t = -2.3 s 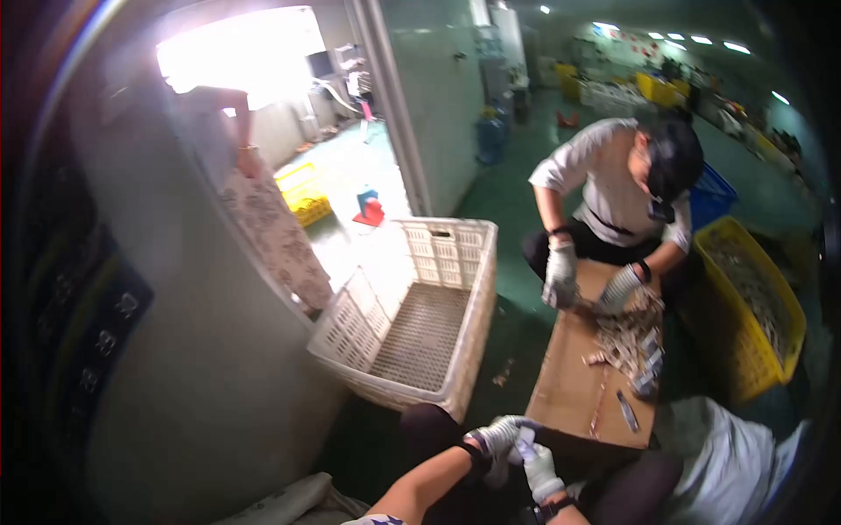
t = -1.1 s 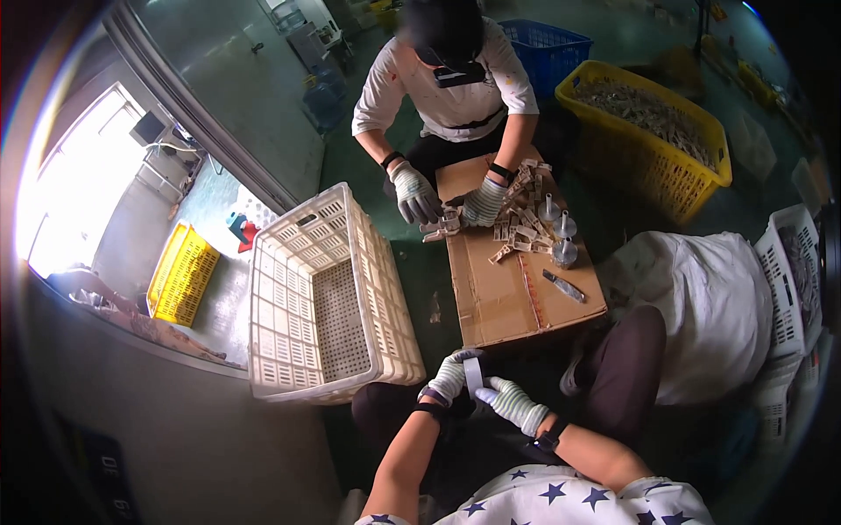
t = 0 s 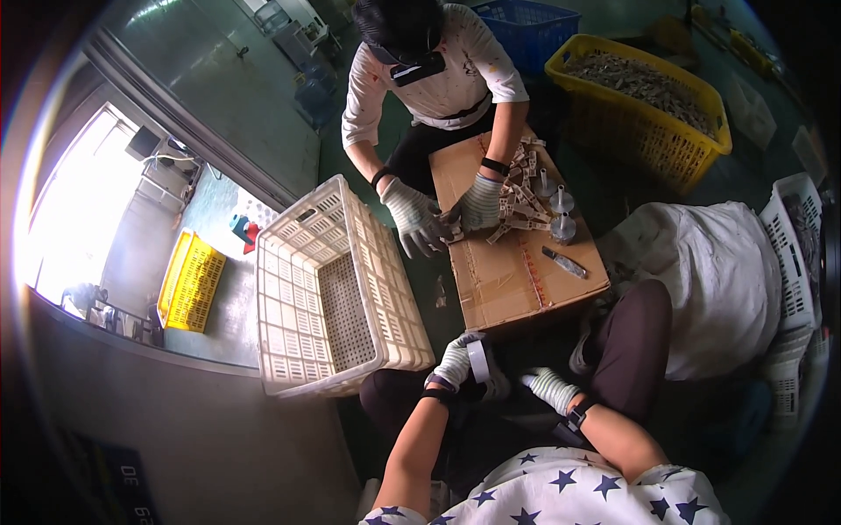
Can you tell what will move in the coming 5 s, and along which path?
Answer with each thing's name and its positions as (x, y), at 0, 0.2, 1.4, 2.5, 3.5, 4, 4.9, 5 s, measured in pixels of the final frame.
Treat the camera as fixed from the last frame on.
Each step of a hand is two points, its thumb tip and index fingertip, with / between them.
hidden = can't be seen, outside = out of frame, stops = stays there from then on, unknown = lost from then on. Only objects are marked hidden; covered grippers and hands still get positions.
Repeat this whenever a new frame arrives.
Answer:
roll of clear tape: (478, 362) (479, 364) (481, 364) (504, 358) (493, 345) (492, 349) (487, 361) (487, 363)
utility knife: (566, 264) (566, 264) (566, 264) (554, 261) (552, 256) (561, 257) hidden hidden
left hand: (478, 338)/(481, 335) (478, 339)/(481, 335) (479, 338)/(481, 335) (495, 349)/(499, 346) (491, 346)/(495, 331) (495, 348)/(497, 337) (487, 341)/(494, 339) (484, 343)/(491, 343)
right hand: (520, 377)/(517, 376) (520, 378)/(518, 379) (523, 375)/(522, 369) (560, 269)/(559, 253) (560, 260)/(561, 258) (568, 264)/(565, 257) stops

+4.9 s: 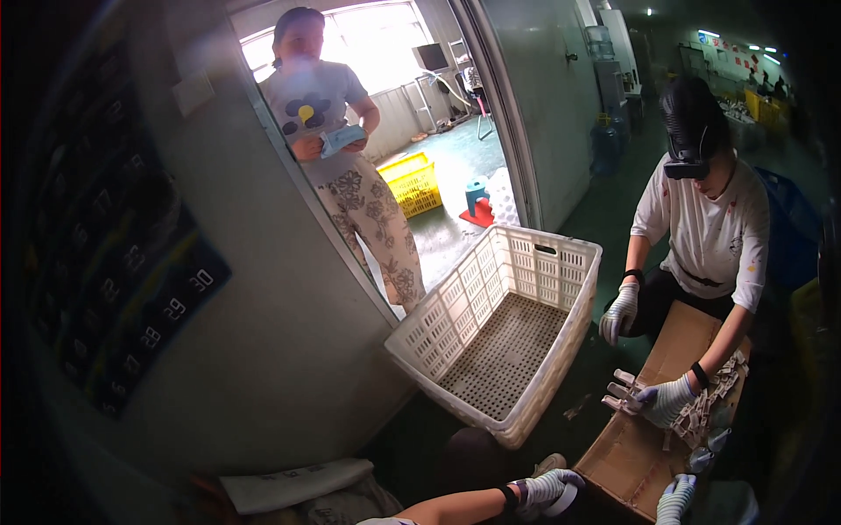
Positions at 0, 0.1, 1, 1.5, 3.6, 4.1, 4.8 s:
roll of clear tape: (562, 499) (560, 501) (563, 499) (567, 500) (528, 512) (533, 498) (528, 517)
utility knife: hidden hidden (604, 467) (594, 461) (669, 491) (656, 486) (663, 488)
left hand: (579, 486)/(585, 490) (576, 486)/(580, 490) (578, 489)/(588, 481) (580, 490)/(588, 483) (538, 504)/(550, 496) (537, 496)/(544, 498) (541, 505)/(549, 507)
right hand: (676, 482)/(680, 477) (674, 481)/(680, 475) (607, 471)/(609, 470) (597, 465)/(599, 466) (661, 492)/(665, 485) (652, 496)/(657, 489) (659, 496)/(666, 486)

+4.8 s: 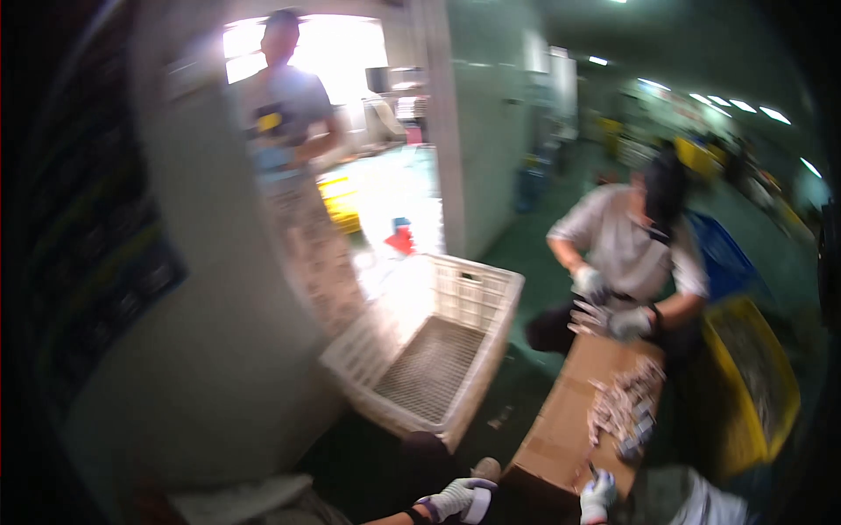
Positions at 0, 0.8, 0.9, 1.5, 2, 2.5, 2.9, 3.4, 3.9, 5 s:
roll of clear tape: (477, 504) (479, 501) (480, 502) (480, 504) (499, 492) (547, 481) (546, 480) (544, 509) (572, 488) (547, 484)
utility knife: (594, 474) (591, 471) (594, 470) (595, 471) (616, 468) stops
left hand: (486, 492)/(493, 493) (487, 495)/(497, 490) (487, 496)/(496, 490) (490, 494)/(498, 491) (499, 489)/(510, 480) (556, 456)/(563, 453) (564, 460)/(570, 426) (576, 316)/(569, 285) (620, 335)/(600, 320) (582, 341)/(547, 324)
right hand: (592, 480)/(596, 472) (593, 481)/(596, 474) (592, 479)/(594, 473) (594, 480)/(596, 475) (577, 473)/(592, 460) (543, 486)/(548, 473) (539, 490)/(537, 477) outside/(528, 524) (548, 518)/(555, 492) (524, 517)/(531, 482)

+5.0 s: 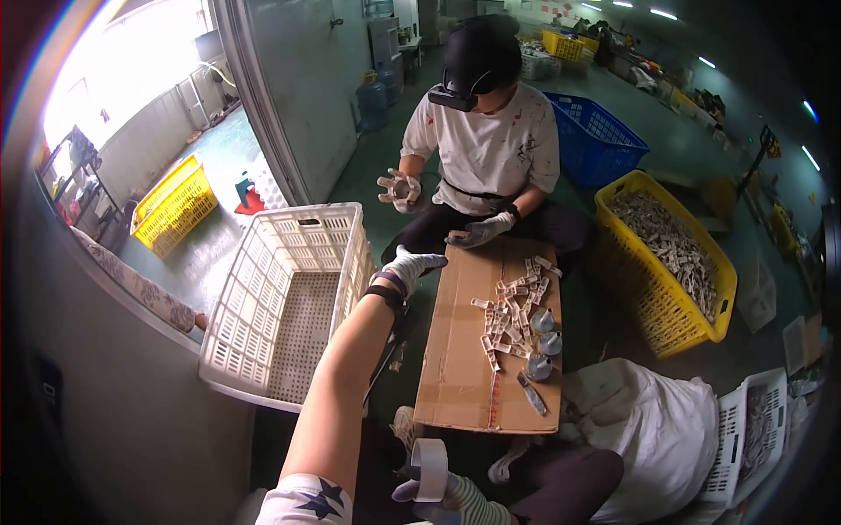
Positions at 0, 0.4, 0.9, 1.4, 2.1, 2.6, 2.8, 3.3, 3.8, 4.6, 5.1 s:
roll of clear tape: (428, 470) (424, 477) (423, 486) (413, 494) (427, 479) (412, 475) (407, 471) (436, 474) (430, 460) (429, 454) (427, 451)
right hand: (416, 512)/(407, 473) (416, 515)/(404, 481) (415, 520)/(401, 500) outside/(392, 514) (411, 515)/(402, 492) (409, 474)/(398, 474) (402, 469)/(397, 471) (428, 472)/(424, 473) (426, 456)/(420, 456) (425, 454)/(419, 452) (423, 453)/(418, 450)

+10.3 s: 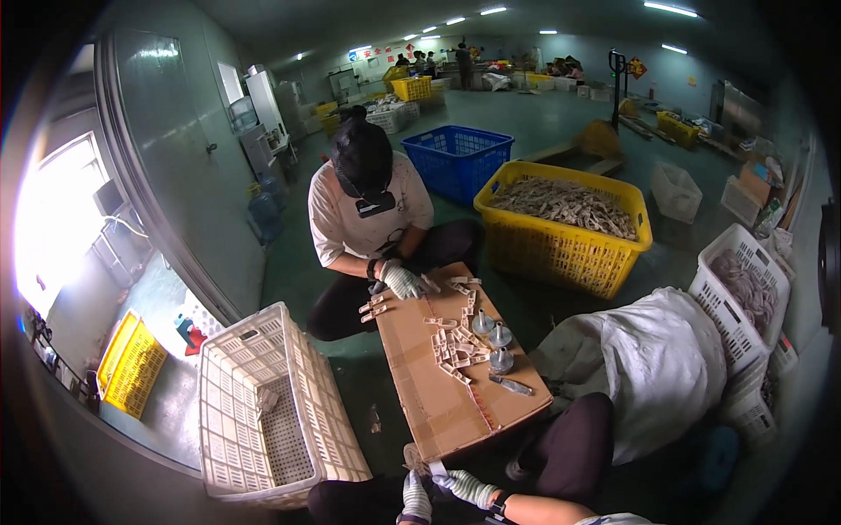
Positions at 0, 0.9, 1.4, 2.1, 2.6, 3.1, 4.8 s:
left hand: (411, 471)/(421, 469) (413, 472)/(424, 472) (412, 471)/(423, 471) (417, 472)/(429, 472) (421, 473)/(430, 474) (429, 470)/(439, 471) (441, 474)/(443, 467)

